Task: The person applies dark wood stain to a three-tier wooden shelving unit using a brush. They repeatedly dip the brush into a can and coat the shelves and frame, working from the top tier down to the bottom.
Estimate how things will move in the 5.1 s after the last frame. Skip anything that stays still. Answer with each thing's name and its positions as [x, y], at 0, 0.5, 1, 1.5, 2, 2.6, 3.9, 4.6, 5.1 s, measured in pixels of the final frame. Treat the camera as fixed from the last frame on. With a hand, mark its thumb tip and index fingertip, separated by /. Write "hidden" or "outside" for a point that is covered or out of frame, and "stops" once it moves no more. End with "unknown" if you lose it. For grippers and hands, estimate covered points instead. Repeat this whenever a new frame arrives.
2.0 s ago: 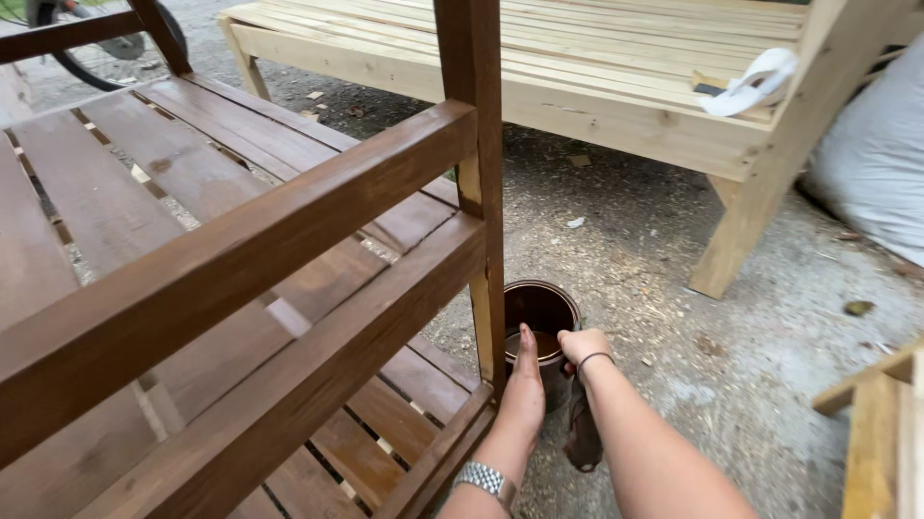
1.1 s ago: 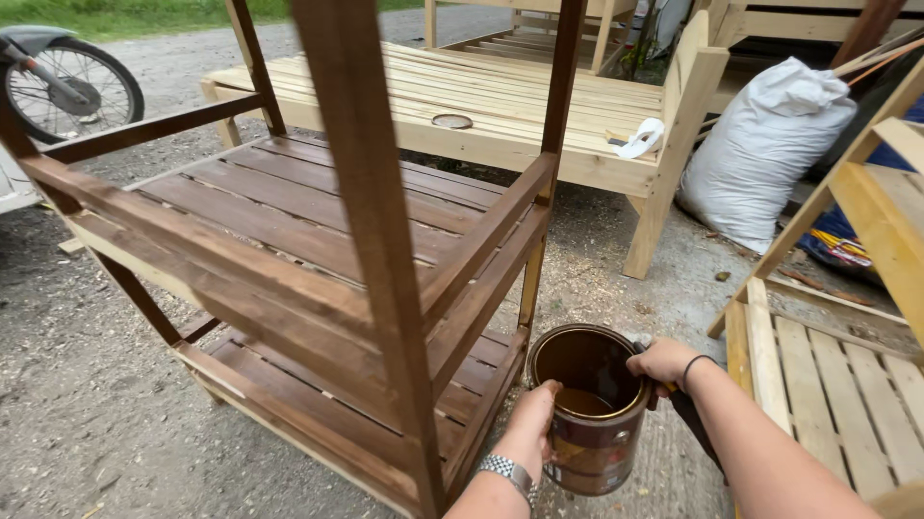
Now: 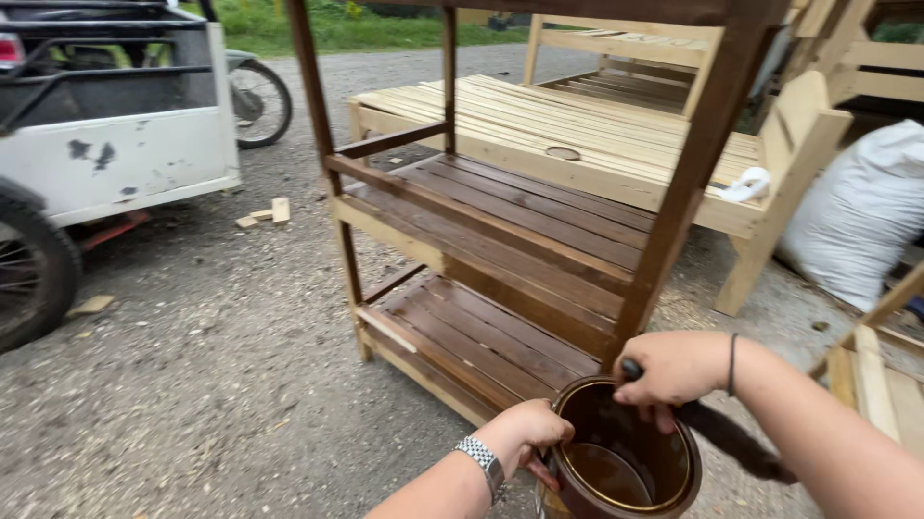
open can of brown wood stain: [621, 461] [444, 423] [331, 391] [300, 383] [293, 376] [295, 352] [333, 335] [325, 321] [327, 320]
cloth-wrapped brush with yellow and black handle: [700, 418] [427, 374] [323, 371] [294, 350] [303, 349] [298, 341] [352, 334] [350, 306] [361, 287]
left hand: [580, 437]/[571, 420] [418, 401]/[429, 382] [294, 390]/[292, 372] [267, 377]/[245, 361] [268, 385]/[251, 379] [271, 360]/[254, 359] [312, 335]/[302, 333] [301, 321]/[289, 323] [306, 317]/[291, 321]
right hand: [619, 399]/[636, 408] [410, 358]/[426, 355] [327, 373]/[319, 361] [291, 333]/[293, 333] [333, 341]/[325, 342] [320, 346]/[316, 345] [367, 352]/[364, 318] [353, 323]/[359, 317] [357, 303]/[371, 289]

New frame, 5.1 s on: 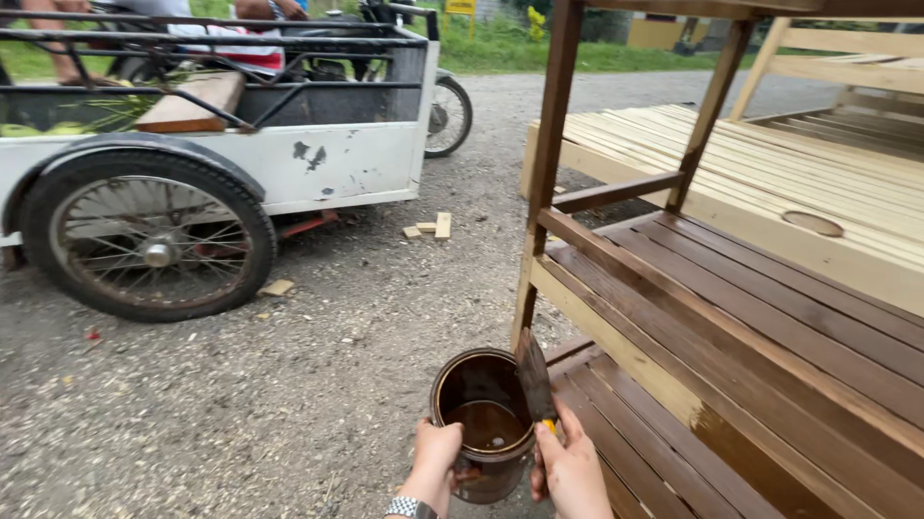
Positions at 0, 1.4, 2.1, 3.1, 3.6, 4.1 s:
open can of brown wood stain: [487, 424] [563, 437] [567, 445] [558, 441] [574, 443] [571, 452]
cloth-wrapped brush with yellow and black handle: [540, 395] [634, 397] [741, 502] [617, 409] [716, 505] outside
left hand: [462, 416]/[441, 408] [535, 432]/[522, 412] [536, 439]/[521, 422] [533, 435]/[513, 415] [540, 441]/[527, 424] [542, 444]/[528, 428]
right hand: [535, 421]/[551, 397] [625, 426]/[643, 404] outside [616, 493]/[608, 423] outside/[701, 510] outside

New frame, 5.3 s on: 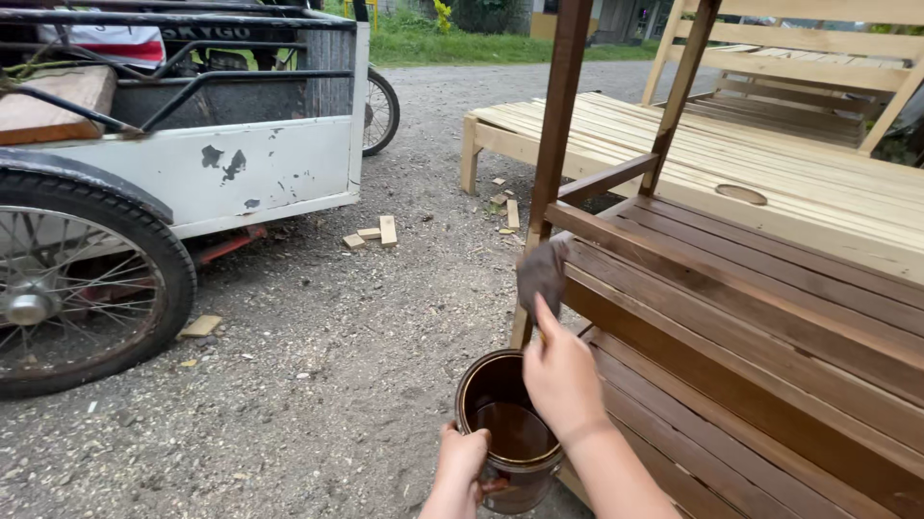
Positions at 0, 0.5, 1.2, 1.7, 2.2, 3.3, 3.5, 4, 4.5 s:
open can of brown wood stain: [508, 430] [464, 411] [478, 420] [524, 438] [590, 485] outside outside [563, 507] [509, 471]
cloth-wrapped brush with yellow and black handle: [541, 291] [521, 320] [679, 320] [687, 311] outside [877, 498] outside [743, 439] [724, 433]
left hand: [490, 429]/[460, 413] [440, 418]/[394, 406] [457, 419]/[422, 403] [498, 430]/[483, 414] [551, 471]/[534, 453] [585, 500]/[580, 486] [573, 499]/[566, 479] [527, 489]/[517, 467] [476, 456]/[464, 438]
right hand: [538, 341]/[540, 296] [511, 349]/[525, 318] [655, 386]/[670, 329] [679, 392]/[679, 324] outside outside outside [698, 477]/[709, 439] [707, 509]/[713, 446]

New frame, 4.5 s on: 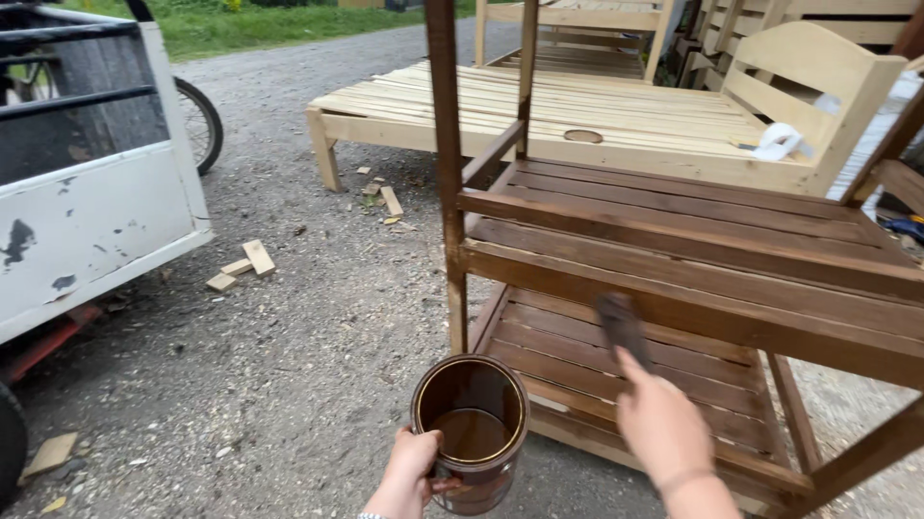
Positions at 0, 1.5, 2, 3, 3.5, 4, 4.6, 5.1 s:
open can of brown wood stain: [471, 432] [416, 408] [422, 402] [392, 405] [411, 390] [437, 392] [452, 392] [474, 373]
cloth-wrapped brush with yellow and black handle: [624, 334] [477, 263] [491, 249] [443, 235] [469, 280] [587, 285] [610, 296] [564, 281]
left hand: [440, 434]/[422, 423] [387, 419]/[365, 411] [395, 411]/[375, 406] [369, 413]/[350, 408] [380, 402]/[370, 393] [409, 402]/[391, 398] [424, 397]/[405, 390] [444, 377]/[430, 370]
right hand: [628, 394]/[619, 347] [481, 285]/[470, 256] [487, 275]/[487, 244] [451, 273]/[450, 241] [480, 316]/[473, 282] [607, 301]/[600, 277] [628, 305]/[614, 281] [554, 258]/[571, 265]

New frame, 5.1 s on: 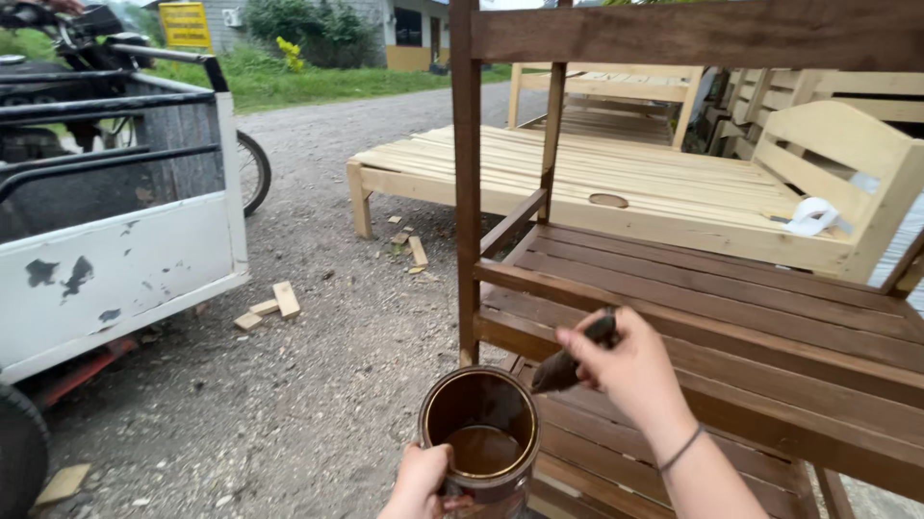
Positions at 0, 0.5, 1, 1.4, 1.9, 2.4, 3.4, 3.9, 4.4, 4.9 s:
open can of brown wood stain: [479, 444] [470, 455] [520, 456] [545, 468] [565, 472] [544, 462] [525, 474] [542, 468] [542, 463] [549, 463]
cloth-wrapped brush with yellow and black handle: [570, 360] [507, 301] [723, 368] [621, 358] outside [660, 384] [618, 362] outside [704, 319] outside
left hand: [447, 446]/[434, 436] [443, 459]/[419, 446] [488, 456]/[466, 440] [513, 463]/[506, 455] [531, 465]/[520, 452] [516, 458]/[513, 448] [500, 466]/[495, 462] [518, 460]/[517, 463] [517, 455]/[512, 456] [522, 457]/[525, 441]
right hand: [561, 336]/[578, 344] [506, 275]/[521, 296] [728, 339]/[752, 361] [607, 341]/[621, 353] outside [656, 436]/[661, 424] [599, 401]/[601, 394] outside [716, 285]/[722, 272] outside

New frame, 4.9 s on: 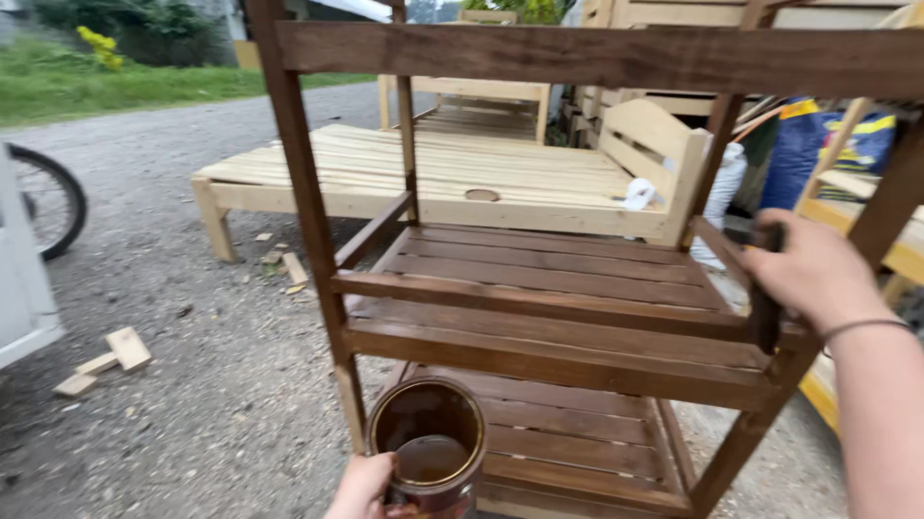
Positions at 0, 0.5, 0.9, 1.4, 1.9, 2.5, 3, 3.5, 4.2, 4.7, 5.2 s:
open can of brown wood stain: [427, 450] [393, 438] [347, 444] [331, 464] [285, 517] outside outside outside outside outside [291, 518]
cloth-wrapped brush with yellow and black handle: [767, 296] [439, 275] [372, 247] [396, 251] [309, 354] [320, 419] [330, 398] [242, 455] [237, 507] outside [341, 493]
left hand: [401, 451]/[404, 435] [367, 448]/[338, 444] [322, 460]/[288, 458] [300, 475]/[283, 468] outside outside outside outside outside outside outside
right hand: [746, 262]/[755, 234] [403, 238]/[401, 229] [382, 212]/[386, 213] [405, 216]/[412, 212] [300, 409]/[284, 406] [317, 455]/[300, 451] [313, 449]/[296, 443] [249, 436]/[250, 425] [260, 468]/[255, 474] [324, 504]/[307, 504] outside/[361, 505]

